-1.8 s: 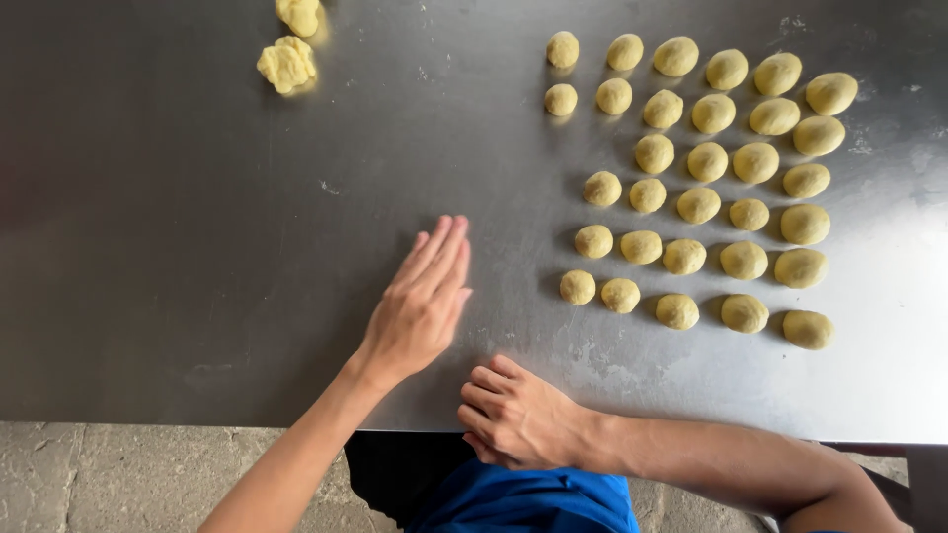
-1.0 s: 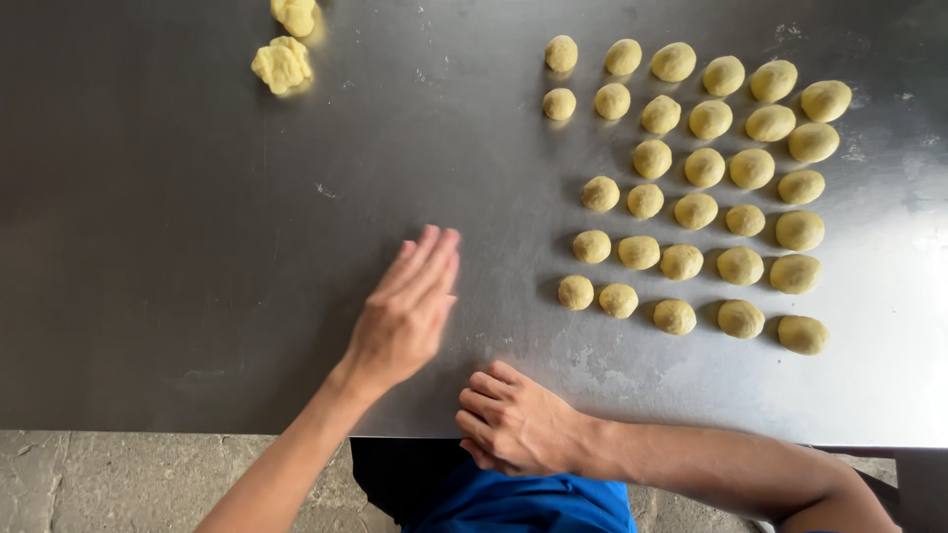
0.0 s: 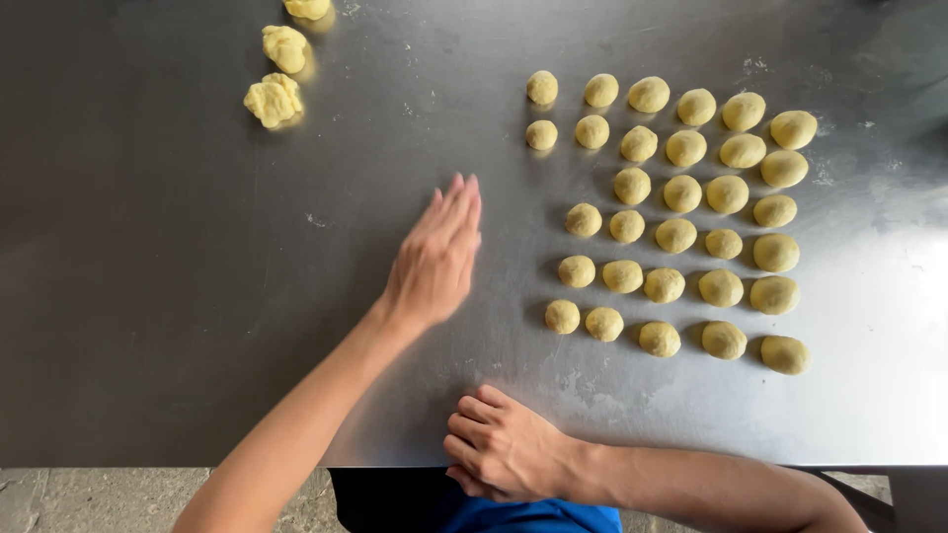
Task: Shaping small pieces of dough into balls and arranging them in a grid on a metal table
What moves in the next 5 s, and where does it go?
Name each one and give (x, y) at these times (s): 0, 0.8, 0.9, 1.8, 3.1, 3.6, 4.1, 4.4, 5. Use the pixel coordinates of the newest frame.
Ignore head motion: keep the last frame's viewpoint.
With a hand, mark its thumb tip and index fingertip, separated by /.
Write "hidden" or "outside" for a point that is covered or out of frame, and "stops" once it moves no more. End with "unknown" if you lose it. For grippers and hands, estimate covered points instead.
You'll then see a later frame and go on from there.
left hand: (473, 234)/(482, 192) (481, 222)/(487, 182) (447, 192)/(461, 154) (412, 223)/(406, 182) (482, 207)/(492, 171) (450, 308)/(453, 265) (407, 255)/(403, 211) (464, 271)/(466, 226) (412, 231)/(432, 200)

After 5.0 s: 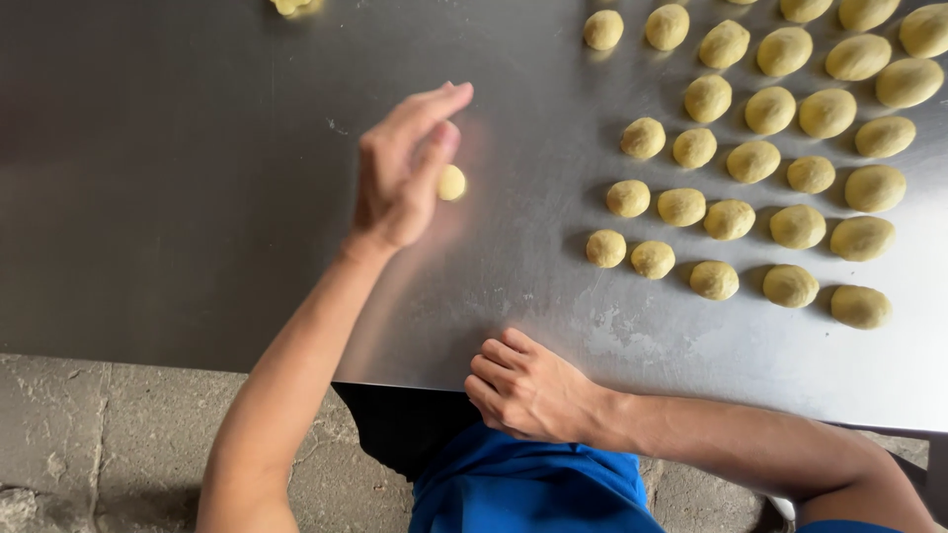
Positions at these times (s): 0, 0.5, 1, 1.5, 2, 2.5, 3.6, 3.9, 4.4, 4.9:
small yellow dough ball: (450, 182) (450, 182) (450, 182) (447, 183) (458, 186) (458, 186) (658, 79) (657, 81) (657, 82) (666, 81)
left hand: (446, 128)/(470, 95) (414, 132)/(438, 110) (432, 196)/(426, 125) (452, 225)/(447, 163) (439, 175)/(444, 177) (433, 171)/(439, 182) (637, 74)/(664, 66) (643, 85)/(666, 67) (643, 77)/(664, 67) (650, 83)/(663, 67)
right hand: (467, 387)/(494, 393) (466, 388)/(493, 392) (462, 391)/(490, 389) (434, 387)/(470, 383) (433, 389)/(469, 383) (438, 384)/(471, 379) (449, 379)/(477, 377) stops

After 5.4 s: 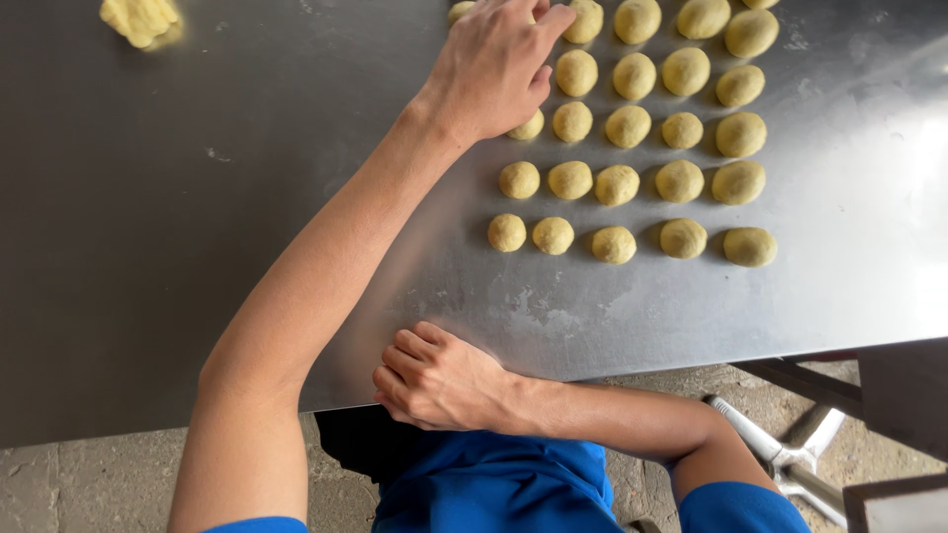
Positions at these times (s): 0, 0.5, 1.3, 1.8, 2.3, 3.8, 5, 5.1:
small yellow dough ball: (681, 130) (681, 130) (681, 130) (681, 130) (700, 130) hidden (340, 235) hidden
left hand: (535, 63)/(554, 35) (662, 68)/(695, 69) (666, 115)/(690, 124) (673, 123)/(684, 133) (683, 105)/(705, 115) (442, 241)/(410, 169) (358, 240)/(308, 172) (409, 248)/(378, 180)
right hand: (370, 390)/(404, 380) (372, 392)/(403, 381) (378, 383)/(402, 379) (385, 390)/(408, 377) (374, 384)/(400, 376) (397, 411)/(421, 395) (394, 409)/(425, 388) (391, 401)/(423, 387)

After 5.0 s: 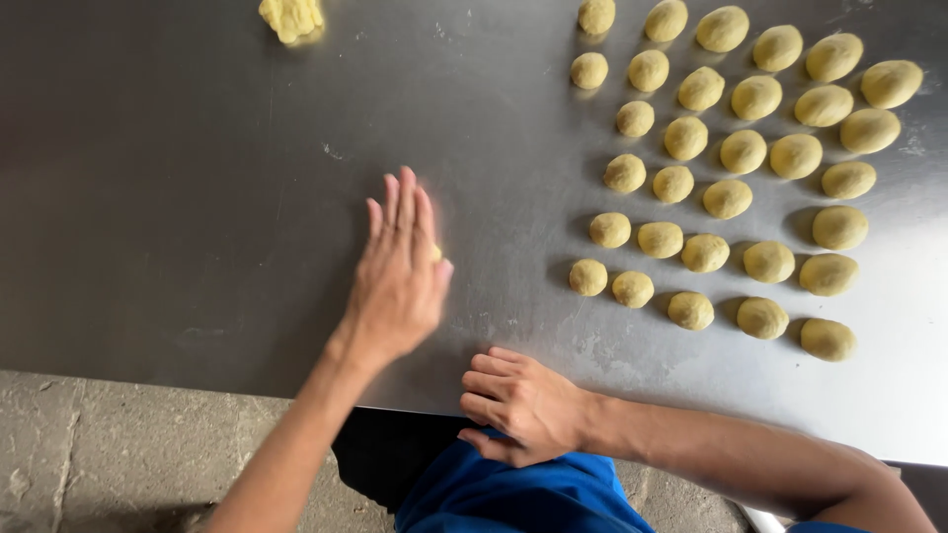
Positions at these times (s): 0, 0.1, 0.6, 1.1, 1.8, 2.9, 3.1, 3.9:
left hand: (449, 260)/(422, 191) (494, 278)/(483, 210) (409, 210)/(415, 159) (437, 145)/(436, 91) (488, 133)/(499, 92) (456, 271)/(453, 220) (497, 203)/(479, 151) (452, 149)/(456, 104)

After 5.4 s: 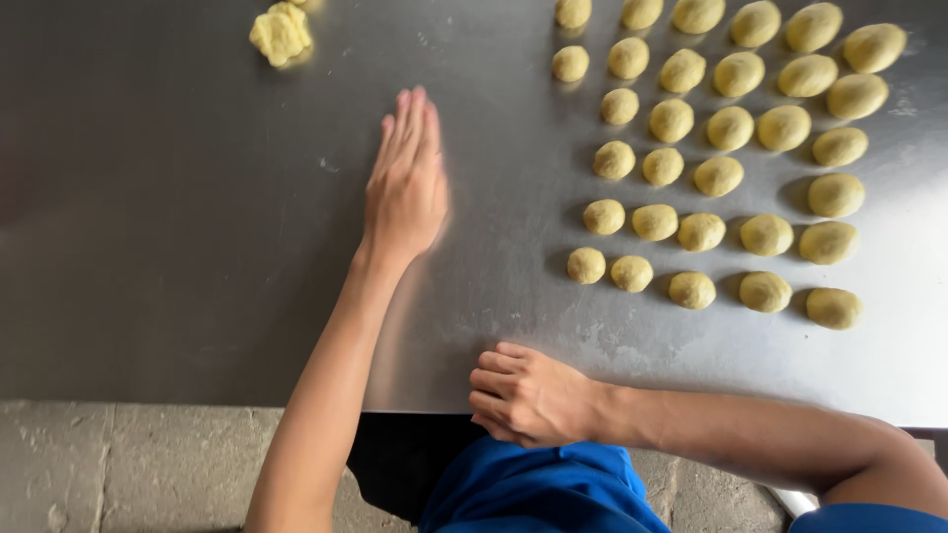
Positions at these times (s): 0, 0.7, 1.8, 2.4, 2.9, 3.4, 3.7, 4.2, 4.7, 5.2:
left hand: (430, 157)/(429, 103) (444, 169)/(440, 119) (489, 236)/(490, 187) (476, 257)/(463, 207) (424, 228)/(413, 180) (467, 175)/(466, 126) (449, 305)/(426, 248) (442, 188)/(437, 142) (485, 145)/(491, 105) (497, 267)/(496, 221)

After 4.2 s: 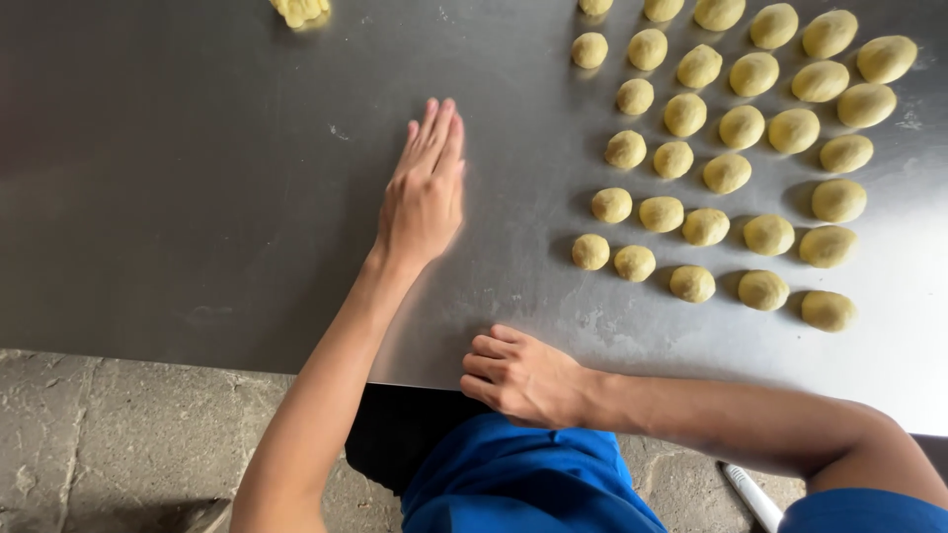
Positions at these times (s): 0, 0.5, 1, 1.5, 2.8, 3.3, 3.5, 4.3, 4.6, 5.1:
small yellow dough ball: hidden hidden hidden hidden hidden hidden hidden hidden (429, 171) (457, 171)
left hand: (457, 163)/(458, 115) (503, 125)/(514, 85) (505, 246)/(509, 199) (464, 110)/(482, 60) (501, 198)/(482, 141) (545, 162)/(518, 94) (512, 229)/(488, 166) (496, 230)/(460, 163) (488, 183)/(436, 72) (412, 123)/(446, 82)

